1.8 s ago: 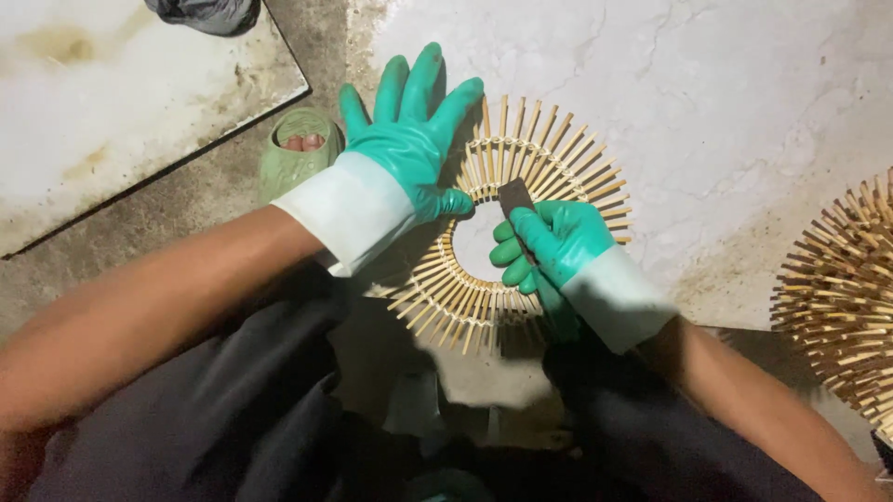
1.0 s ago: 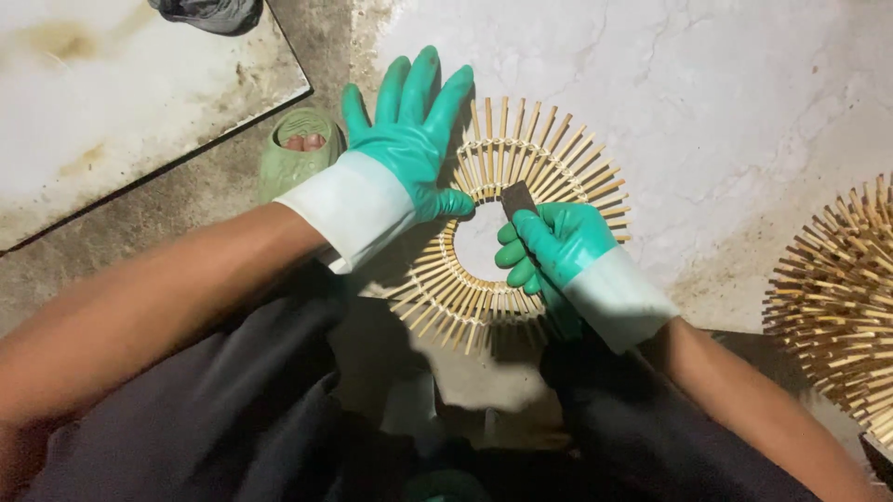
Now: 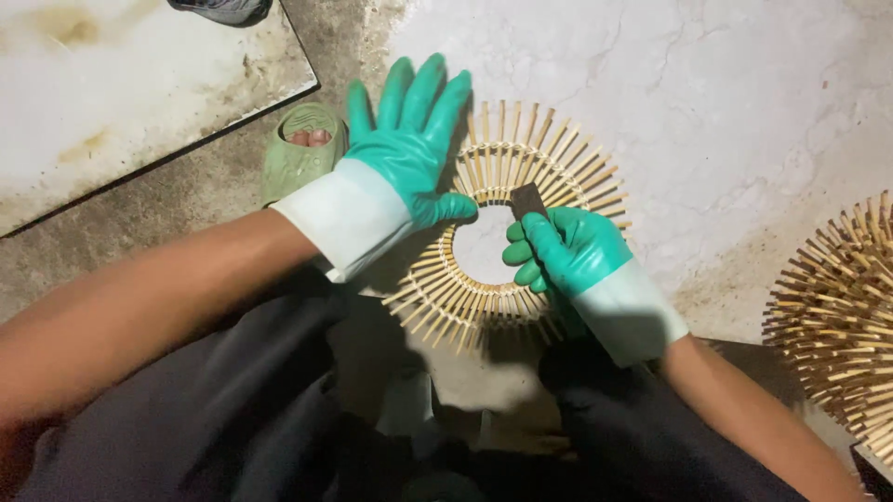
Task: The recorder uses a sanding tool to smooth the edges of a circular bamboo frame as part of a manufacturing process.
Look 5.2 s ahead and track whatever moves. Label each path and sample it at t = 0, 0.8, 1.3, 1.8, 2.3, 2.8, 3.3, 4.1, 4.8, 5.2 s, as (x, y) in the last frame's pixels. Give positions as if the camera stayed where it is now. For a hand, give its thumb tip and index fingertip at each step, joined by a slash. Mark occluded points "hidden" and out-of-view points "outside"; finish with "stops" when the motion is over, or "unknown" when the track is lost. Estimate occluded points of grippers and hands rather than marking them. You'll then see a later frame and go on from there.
green-handled metal scraper: (550, 259) (536, 260) (537, 262) (543, 260) (535, 263) (536, 262) (546, 253) (529, 259) stops
left hand: (473, 220)/(464, 77) (477, 217)/(487, 81) (473, 217)/(473, 85) (470, 213)/(479, 79) (470, 227)/(472, 79) (470, 224)/(483, 86) (462, 229)/(462, 81) (463, 222)/(474, 81) (465, 222)/(464, 69) (472, 209)/(494, 64)
right hand: (530, 222)/(514, 240) (510, 219)/(500, 248) (514, 219)/(501, 248) (523, 220)/(508, 242) (510, 225)/(499, 249) (512, 220)/(499, 248) (529, 213)/(512, 233) (503, 217)/(492, 245) (513, 214)/(501, 241) (510, 214)/(498, 242)

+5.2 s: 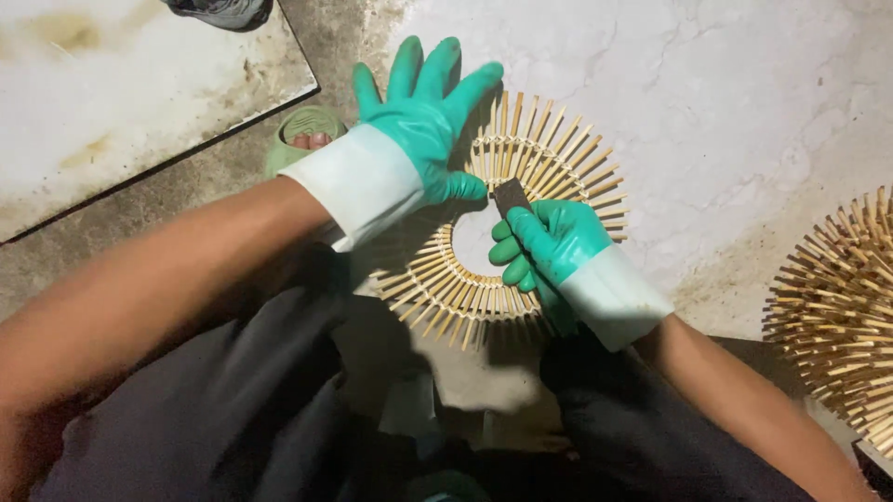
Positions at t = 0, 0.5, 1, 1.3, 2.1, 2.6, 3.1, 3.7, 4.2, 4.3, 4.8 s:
green-handled metal scraper: (536, 255) (535, 256) (542, 250) (543, 260) (543, 263) (516, 255) (523, 290) (534, 270) (548, 277) (524, 283) (516, 256)
left hand: (473, 209)/(493, 65) (475, 205)/(488, 74) (469, 214)/(468, 74) (466, 219)/(458, 74) (452, 226)/(435, 85) (450, 228)/(428, 89) (459, 226)/(437, 74) (461, 231)/(439, 82) (473, 221)/(448, 70) (479, 213)/(461, 64) (468, 227)/(436, 74)
right hand: (511, 213)/(499, 241) (511, 214)/(499, 240) (523, 213)/(507, 232) (519, 220)/(504, 245) (518, 239)/(503, 257) (489, 228)/(494, 253) (494, 271)/(509, 284) (507, 247)/(520, 274) (529, 242)/(521, 265) (501, 255)/(513, 275) (491, 229)/(495, 230)

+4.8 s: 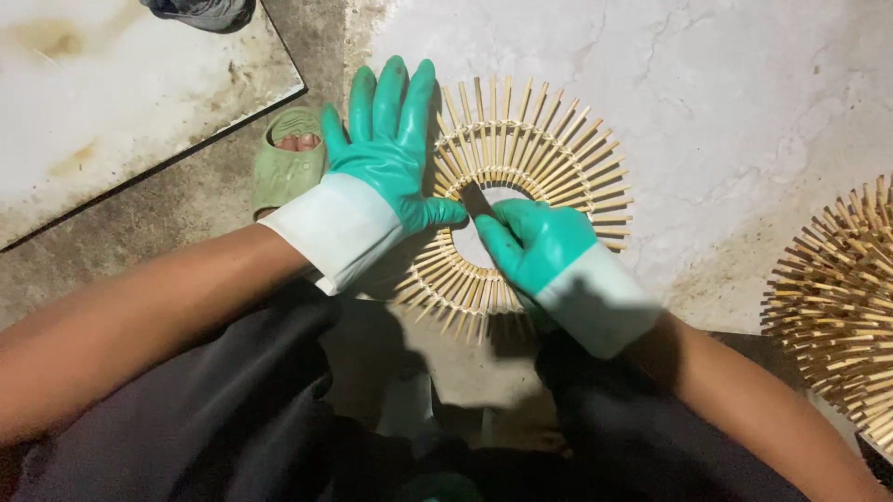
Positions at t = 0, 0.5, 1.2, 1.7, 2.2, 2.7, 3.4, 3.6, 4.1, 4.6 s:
green-handled metal scraper: (508, 254) (525, 280) (519, 250) (527, 266) (524, 271) (522, 269) (524, 284) (535, 261) (539, 249) (525, 278)
left hand: (460, 225)/(423, 70) (471, 208)/(441, 51) (461, 217)/(460, 73) (452, 225)/(429, 72) (468, 212)/(442, 58) (457, 220)/(433, 70) (466, 208)/(442, 54) (459, 222)/(433, 68) (460, 219)/(430, 72) (479, 201)/(455, 42)
right hand: (482, 228)/(486, 229) (500, 256)/(512, 277) (505, 215)/(500, 242) (501, 244)/(519, 263) (502, 245)/(509, 274) (499, 248)/(513, 260) (504, 259)/(513, 272) (516, 241)/(530, 254) (519, 223)/(521, 249) (500, 257)/(512, 267)

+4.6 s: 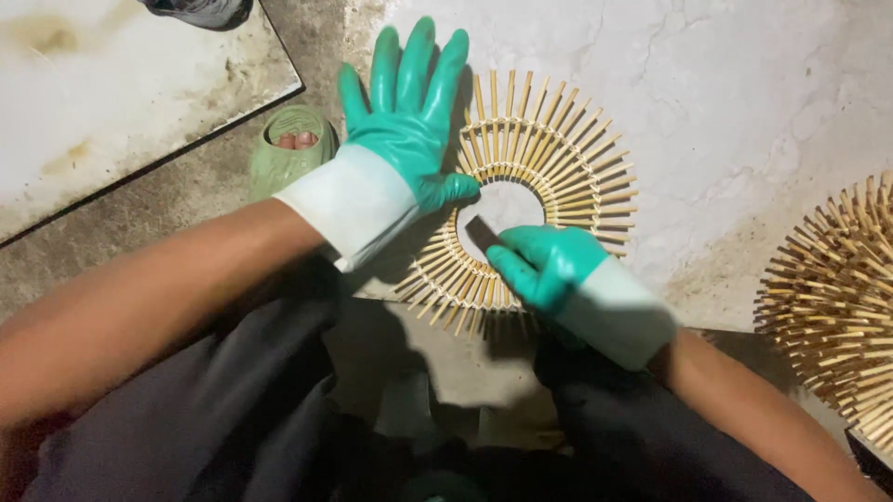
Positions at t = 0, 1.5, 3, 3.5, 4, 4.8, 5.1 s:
circular bamboo spoke frame: (501, 213) (513, 224) (494, 178) (493, 178) (447, 169) outside outside
green-handled metal scraper: (519, 278) (722, 185) (707, 182) stops
left hand: (473, 201)/(450, 44) (507, 156)/(529, 129) (453, 162)/(446, 138) (453, 165)/(444, 148) (395, 219)/(451, 209) outside outside
right hand: (494, 257)/(506, 266) (786, 166)/(763, 169) (546, 172)/(566, 199) (546, 171)/(565, 195) (664, 200)/(651, 194) outside outside

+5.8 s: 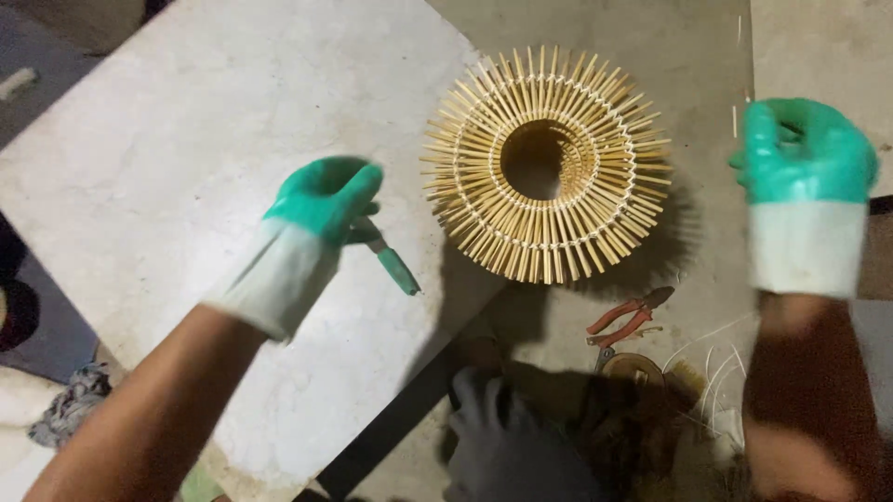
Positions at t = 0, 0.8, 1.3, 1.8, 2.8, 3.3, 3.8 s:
left hand: (377, 171)/(379, 167) outside outside outside unknown
right hand: (753, 113)/(760, 109) outside (456, 402)/(432, 374) (482, 393)/(478, 377) unknown

